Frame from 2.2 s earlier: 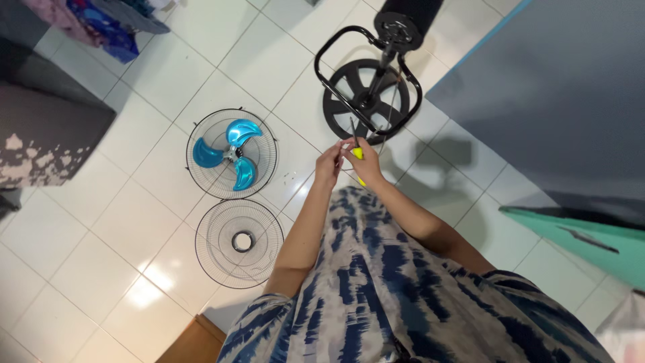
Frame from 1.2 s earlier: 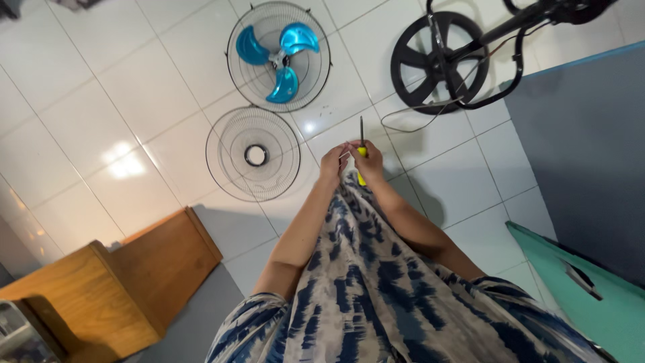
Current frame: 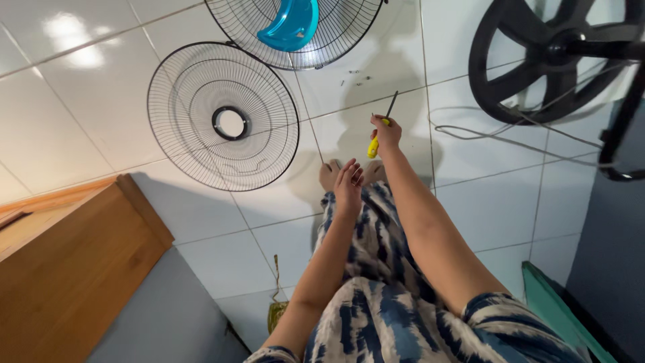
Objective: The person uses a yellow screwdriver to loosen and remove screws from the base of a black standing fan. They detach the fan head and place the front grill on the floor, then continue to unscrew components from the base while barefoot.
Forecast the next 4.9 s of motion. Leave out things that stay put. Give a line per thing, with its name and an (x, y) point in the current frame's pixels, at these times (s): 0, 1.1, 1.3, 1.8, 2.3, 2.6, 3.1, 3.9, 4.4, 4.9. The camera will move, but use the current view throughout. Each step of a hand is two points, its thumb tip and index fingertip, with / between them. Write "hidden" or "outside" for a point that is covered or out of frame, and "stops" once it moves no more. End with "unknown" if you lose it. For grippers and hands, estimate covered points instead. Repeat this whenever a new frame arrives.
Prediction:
yellow-handled screwdriver: (382, 126) (362, 104) (365, 111) (376, 145) (382, 168) (385, 203) (399, 273) (447, 348) (488, 299) outside
left hand: (350, 168)/(353, 160) (350, 134)/(355, 127) (349, 138)/(353, 132) (342, 163)/(350, 157) (340, 187)/(341, 177) (338, 191)/(347, 198) (396, 225)/(406, 225) (454, 334)/(451, 316) (531, 338)/(513, 316) outside
right hand: (373, 118)/(375, 118) (353, 98)/(355, 96) (357, 104)/(360, 102) (373, 144)/(375, 133) (378, 177)/(379, 154) (387, 211)/(377, 189) (397, 268)/(390, 279) (432, 351)/(418, 353) (468, 301)/(454, 305) outside

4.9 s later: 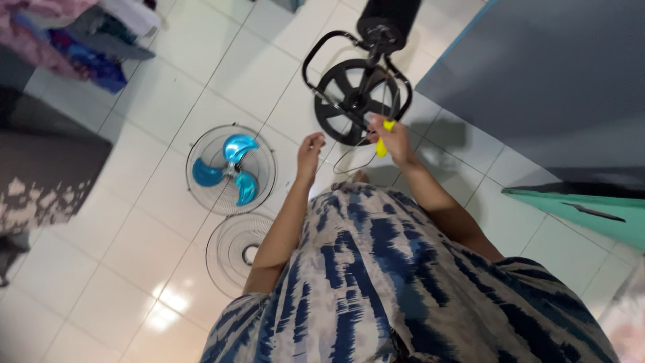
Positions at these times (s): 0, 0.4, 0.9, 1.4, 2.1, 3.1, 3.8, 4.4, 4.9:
yellow-handled screwdriver: (387, 128) (426, 89) (408, 79) (401, 77) (402, 64) (405, 67) (403, 60) stops
left hand: (321, 139)/(322, 135) (329, 89)/(329, 87) (339, 65)/(340, 57) (355, 56)/(352, 51) (356, 51)/(363, 16) (356, 64)/(371, 17) (355, 62)/(379, 13) (351, 60)/(380, 15) (349, 66)/(373, 14)
right hand: (376, 121)/(371, 119) (409, 81)/(420, 80) (391, 76)/(415, 56) (386, 74)/(403, 61) (383, 69)/(408, 39) (384, 72)/(407, 42) (385, 71)/(402, 33) (386, 68)/(402, 32) (386, 76)/(402, 36)

